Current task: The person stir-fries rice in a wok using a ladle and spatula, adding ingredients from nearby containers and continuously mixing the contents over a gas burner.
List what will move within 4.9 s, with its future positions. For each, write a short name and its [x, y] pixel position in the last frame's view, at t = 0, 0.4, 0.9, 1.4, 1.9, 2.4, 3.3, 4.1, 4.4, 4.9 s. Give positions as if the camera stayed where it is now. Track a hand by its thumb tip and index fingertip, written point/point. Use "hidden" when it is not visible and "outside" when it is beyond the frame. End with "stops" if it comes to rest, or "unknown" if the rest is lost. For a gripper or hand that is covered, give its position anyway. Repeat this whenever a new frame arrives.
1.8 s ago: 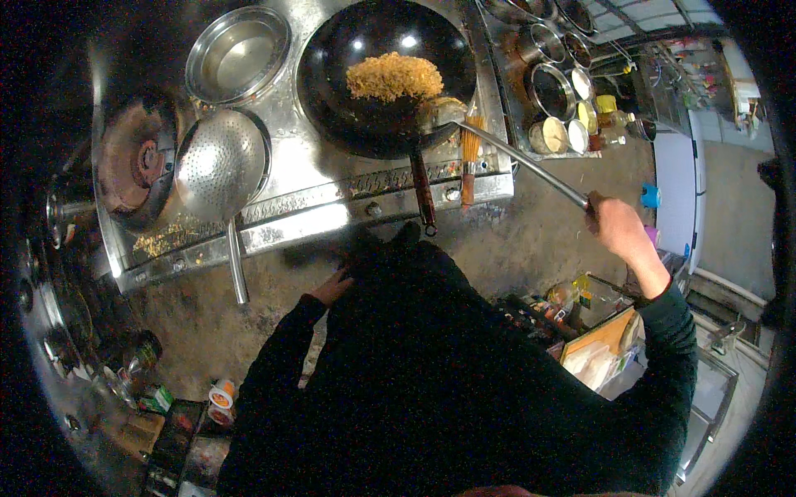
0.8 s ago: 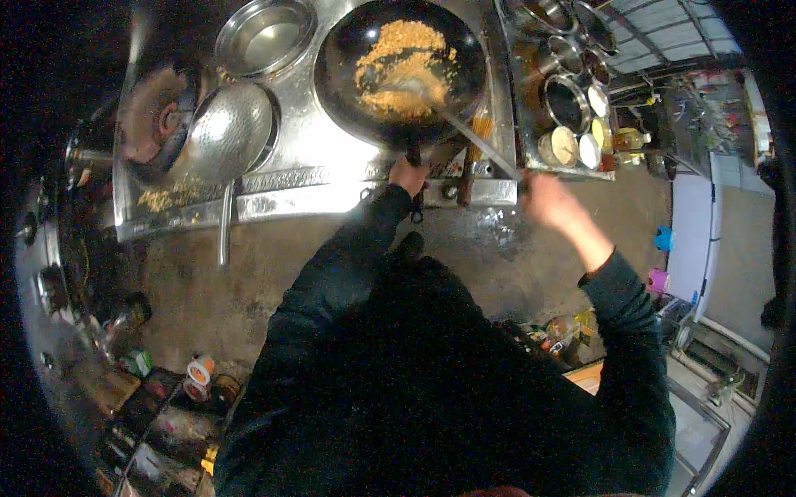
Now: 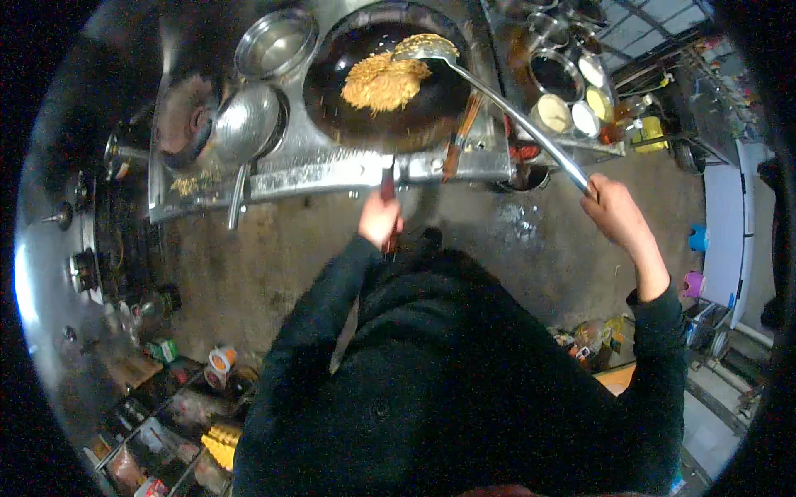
black wok with red handle: [388, 87] [391, 90] [392, 70] [379, 51] [366, 51] [366, 51] [391, 63] [390, 56] [390, 71] [394, 65]
long metal ladle: [510, 109] [498, 130] [468, 129] [425, 100] [441, 82] [403, 69] [470, 71] [484, 107] [501, 137] [440, 89]
left hand: [397, 193]/[399, 192] [394, 193]/[394, 200] [406, 178]/[405, 177] [402, 163]/[398, 161] [361, 195]/[364, 195] [366, 199]/[372, 198] [401, 162]/[400, 180] [402, 157]/[402, 169] [400, 189]/[403, 196] [371, 203]/[371, 201]
right hand: [581, 191]/[590, 189] [555, 192]/[559, 190] [542, 192]/[548, 185] [469, 138]/[462, 142] [460, 99]/[457, 106] [444, 93]/[442, 100] [553, 116]/[540, 93] [536, 175]/[521, 139] [546, 195]/[536, 172] [474, 116]/[475, 121]

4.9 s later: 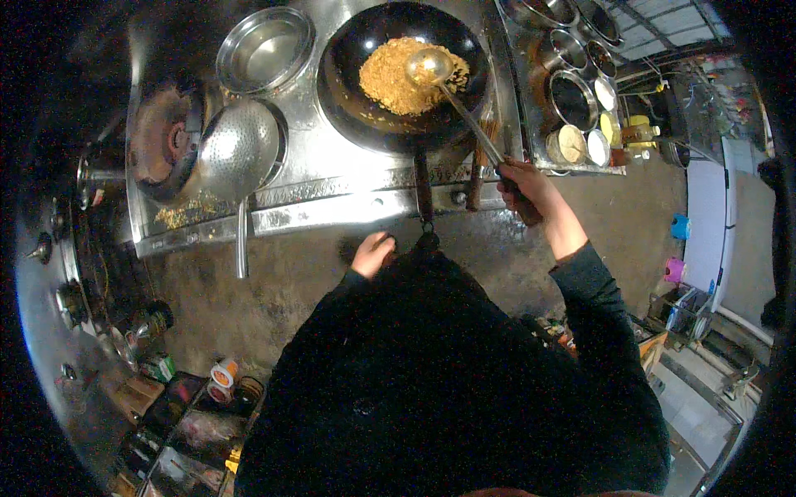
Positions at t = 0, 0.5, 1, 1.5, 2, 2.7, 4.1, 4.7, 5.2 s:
black wok with red handle: [403, 78] [403, 78] [403, 78] [403, 78] [403, 78] [411, 116] [410, 82] [404, 78] [404, 78]
long metal ladle: [475, 129] [443, 126] [452, 99] [476, 130] [503, 105] [502, 134] [533, 195] [486, 142] [499, 121]
left hand: [390, 238]/[387, 232] [376, 210]/[370, 187] [481, 131]/[489, 123] [490, 165]/[503, 139] [392, 257]/[377, 243] [427, 256]/[426, 261] [429, 212]/[432, 214] [359, 298]/[357, 296] [351, 268]/[348, 264]
right hand: [511, 165]/[510, 168] [479, 162]/[472, 164] [483, 138]/[478, 141] [501, 162]/[496, 168] [521, 130]/[517, 135] [561, 184]/[549, 158] [567, 255]/[560, 224] [526, 159]/[510, 146] [517, 140]/[507, 131]

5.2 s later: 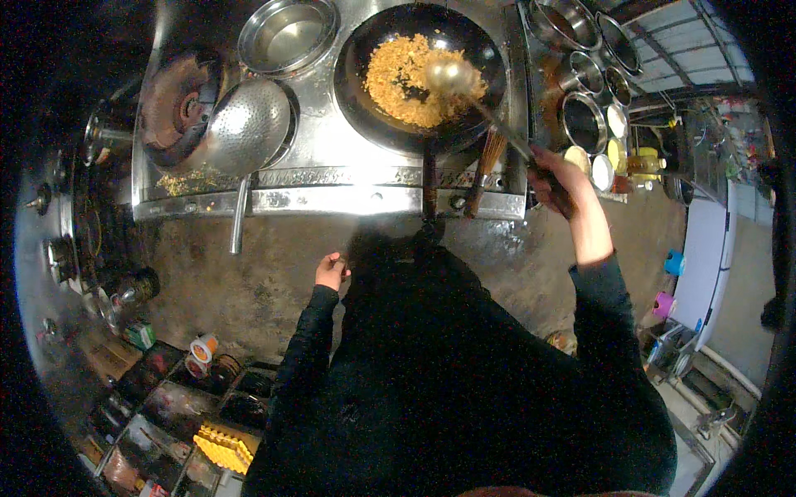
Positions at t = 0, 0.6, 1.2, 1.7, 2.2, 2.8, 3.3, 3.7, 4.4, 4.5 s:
black wok with red handle: [419, 78] [419, 78] [419, 78] [425, 96] [428, 88] [424, 112] [424, 74] [417, 76] stops
long metal ladle: [507, 133] [457, 139] [479, 119] [529, 146] [506, 187] [528, 194] [504, 168] [499, 145] [456, 134] [491, 140]
left hand: [343, 258]/[340, 254] [333, 247]/[331, 239] [426, 202]/[425, 194] [429, 230]/[426, 241] [430, 222]/[429, 229] [425, 253]/[423, 252] [424, 203]/[421, 200] [357, 241]/[356, 234] [337, 222]/[341, 219] [336, 222]/[338, 227]
right hand: [523, 153]/[514, 143] [497, 171]/[488, 161] [508, 159]/[497, 151] [592, 210]/[584, 181] [562, 250]/[551, 221] [575, 271]/[568, 243] [528, 191]/[517, 188] [520, 163]/[508, 160] [497, 158]/[486, 152] [507, 154]/[496, 149]

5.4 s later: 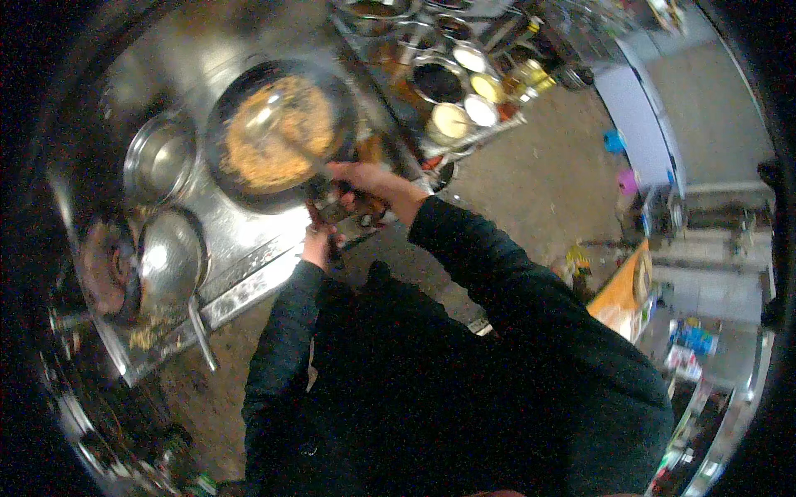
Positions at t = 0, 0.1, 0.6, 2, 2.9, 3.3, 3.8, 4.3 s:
black wok with red handle: [281, 137] [283, 137] [286, 147] [280, 144] [258, 149] [274, 155] [290, 176] [289, 161]
long metal ladle: [311, 158] [320, 171] [373, 146] [351, 184] [342, 142] [367, 131] [398, 155] [409, 163]
left hand: [328, 222]/[333, 227] [325, 219]/[326, 224] [335, 240]/[340, 251] [329, 223]/[330, 228] [319, 273]/[320, 270] [333, 251]/[334, 257] [345, 268]/[344, 267] [335, 251]/[333, 250]
right hand: [344, 164]/[335, 179] [357, 183]/[351, 189] [456, 159]/[425, 140] [386, 194]/[372, 183] [359, 149]/[353, 146] [451, 154]/[433, 132] [483, 178]/[468, 161] [506, 184]/[484, 168]

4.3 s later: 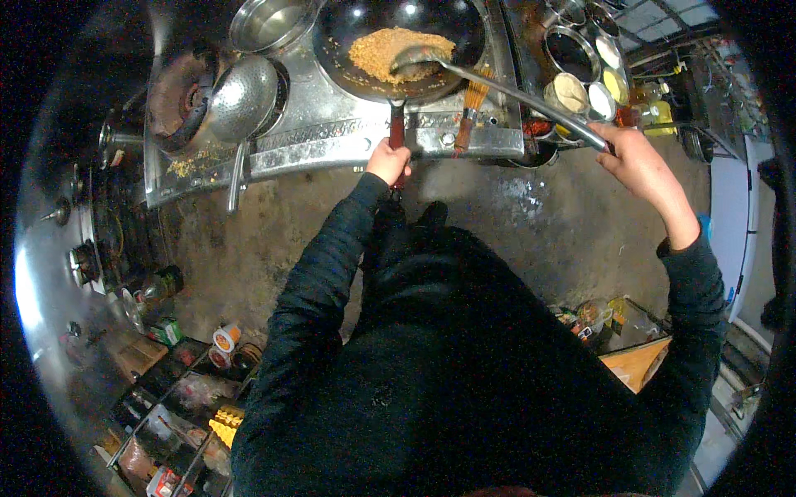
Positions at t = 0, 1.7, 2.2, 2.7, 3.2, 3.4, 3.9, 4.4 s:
black wok with red handle: [399, 45] [393, 35] [396, 35] [397, 35] [398, 34] [394, 66] [398, 53] [395, 32]
long metal ladle: [515, 93] [484, 74] [472, 97] [469, 130] [500, 97] [525, 92] [552, 109] [462, 63]
left hand: [405, 150]/[403, 150] [407, 145]/[402, 147] [413, 144]/[411, 149] [418, 145]/[414, 149] [408, 152]/[406, 158] [401, 178]/[401, 189] [412, 178]/[413, 179] [393, 155]/[393, 155]
right hand: [600, 162]/[585, 135] [580, 125]/[556, 95] [526, 154]/[508, 119] [533, 192]/[525, 173] [571, 156]/[552, 124] [590, 173]/[577, 130] [594, 211]/[590, 175] [475, 95]/[476, 100]

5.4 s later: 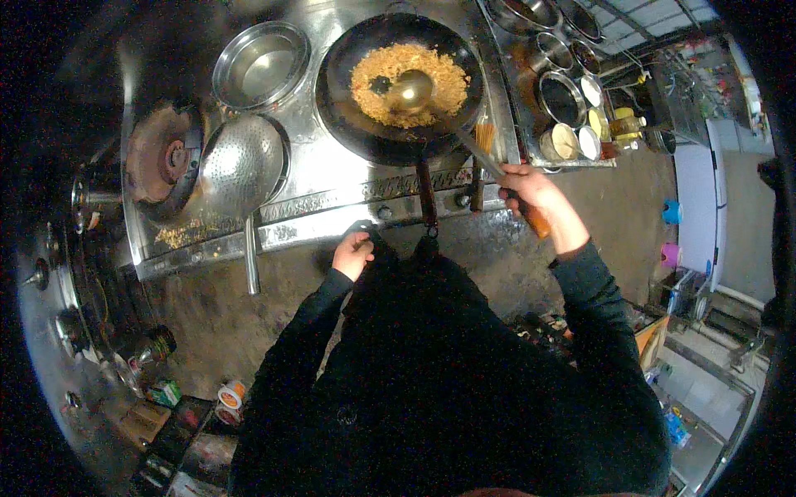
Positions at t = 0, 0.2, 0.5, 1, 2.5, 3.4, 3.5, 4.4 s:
black wok with red handle: [399, 89] [399, 89] [407, 89] [420, 107] [411, 92] [393, 91] [393, 91] [448, 163]
long metal ladle: [475, 149] [448, 122] [477, 118] [526, 139] [479, 164] [486, 124] [460, 109] [535, 115]
left hand: [372, 241]/[370, 235] [401, 238]/[397, 231] [430, 186]/[429, 189] [436, 227]/[433, 239] [437, 187]/[430, 186] [382, 237]/[390, 242] [390, 241]/[394, 247] [435, 272]/[434, 278]
right hand: [486, 173]/[482, 174] [478, 168]/[473, 153] [505, 166]/[503, 152] [587, 172]/[573, 145] [530, 206]/[518, 184] [520, 156]/[514, 145] [506, 145]/[500, 135] [593, 165]/[588, 134]

